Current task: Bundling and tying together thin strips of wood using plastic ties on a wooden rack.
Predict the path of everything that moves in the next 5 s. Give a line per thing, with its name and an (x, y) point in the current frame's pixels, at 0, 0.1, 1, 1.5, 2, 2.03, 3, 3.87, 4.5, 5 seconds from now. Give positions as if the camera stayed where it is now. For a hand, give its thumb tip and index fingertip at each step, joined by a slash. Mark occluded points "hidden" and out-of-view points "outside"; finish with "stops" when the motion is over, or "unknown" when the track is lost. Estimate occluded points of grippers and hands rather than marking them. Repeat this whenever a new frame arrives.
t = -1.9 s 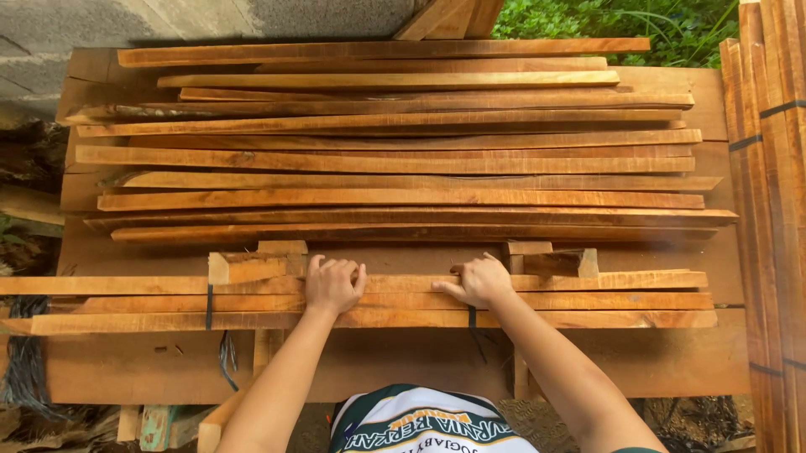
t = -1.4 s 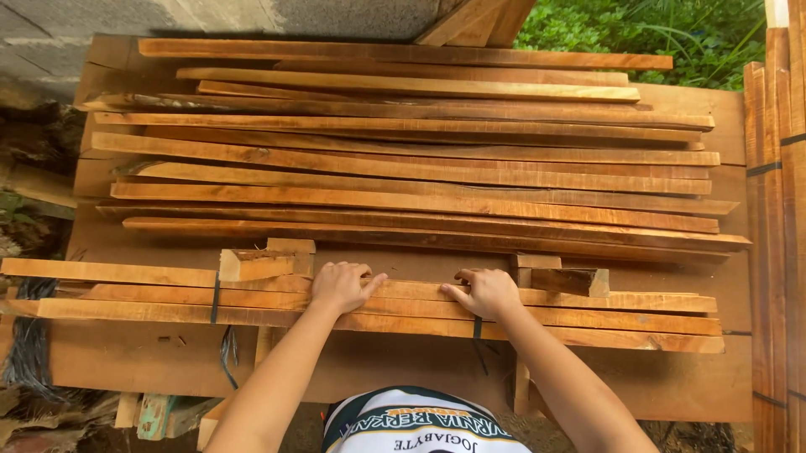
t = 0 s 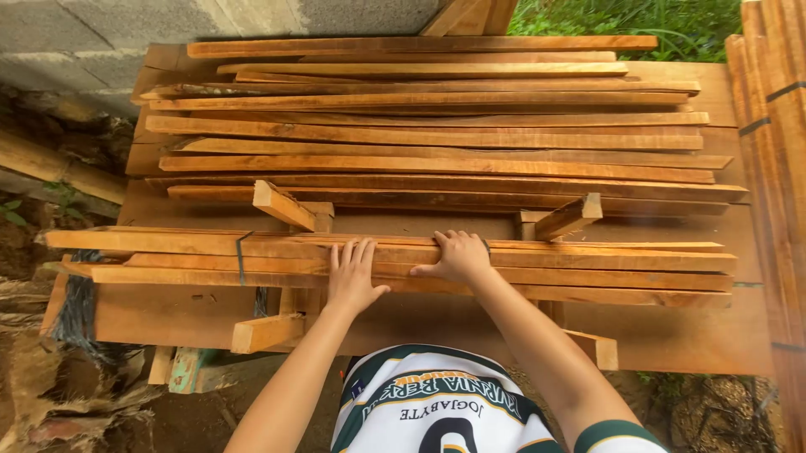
tied bundle of thin wood strips: (380, 264) (379, 271) (377, 294) (378, 295) (361, 290) (361, 290) (347, 288) (365, 288) (368, 288) (375, 290)
left hand: (385, 292)/(374, 244) (384, 296)/(371, 254) (361, 314)/(372, 274) (362, 316)/(373, 276) (363, 302)/(363, 281) (350, 304)/(352, 287) (188, 290)/(239, 277) (259, 323)/(280, 336) (503, 268)/(492, 270) (524, 295)/(496, 288)
right hand: (413, 273)/(437, 235) (412, 284)/(437, 241) (426, 322)/(432, 282) (428, 319)/(429, 282) (374, 271)/(381, 259) (363, 270)/(370, 259) (239, 278)/(276, 282) (345, 256)/(343, 254) (528, 279)/(513, 303) (551, 278)/(507, 284)

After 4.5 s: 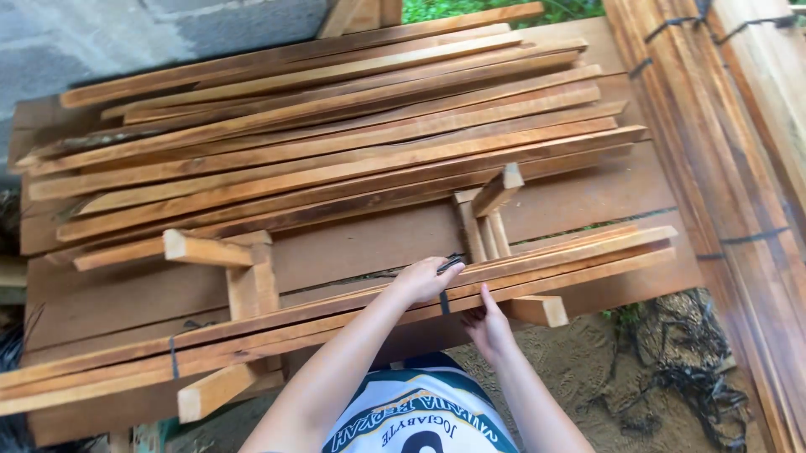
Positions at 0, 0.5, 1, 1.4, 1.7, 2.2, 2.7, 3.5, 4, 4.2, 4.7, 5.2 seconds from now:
tied bundle of thin wood strips: (327, 321) (335, 320) (335, 319) (324, 325) (334, 327) (329, 318) (329, 308) (324, 301) (325, 300) (331, 301) (331, 309) (329, 309)
left hand: (457, 265)/(448, 267) (482, 286)/(456, 282) (460, 308)/(456, 275) (341, 342)/(353, 353) (307, 330)/(323, 332) (310, 298)/(310, 334) (308, 306)/(322, 310) (399, 294)/(399, 300) (469, 250)/(442, 256) (470, 248)/(445, 260) (472, 279)/(442, 272) (441, 274)/(434, 260)
right hand: (482, 272)/(474, 295) (503, 263)/(465, 275) (490, 275)/(469, 296) (406, 297)/(415, 279) (384, 317)/(390, 293) (384, 321)/(385, 286) (396, 324)/(381, 269) (430, 303)/(435, 317) (470, 251)/(469, 278) (475, 254)/(472, 284) (484, 276)/(463, 288) (466, 300)/(460, 319)

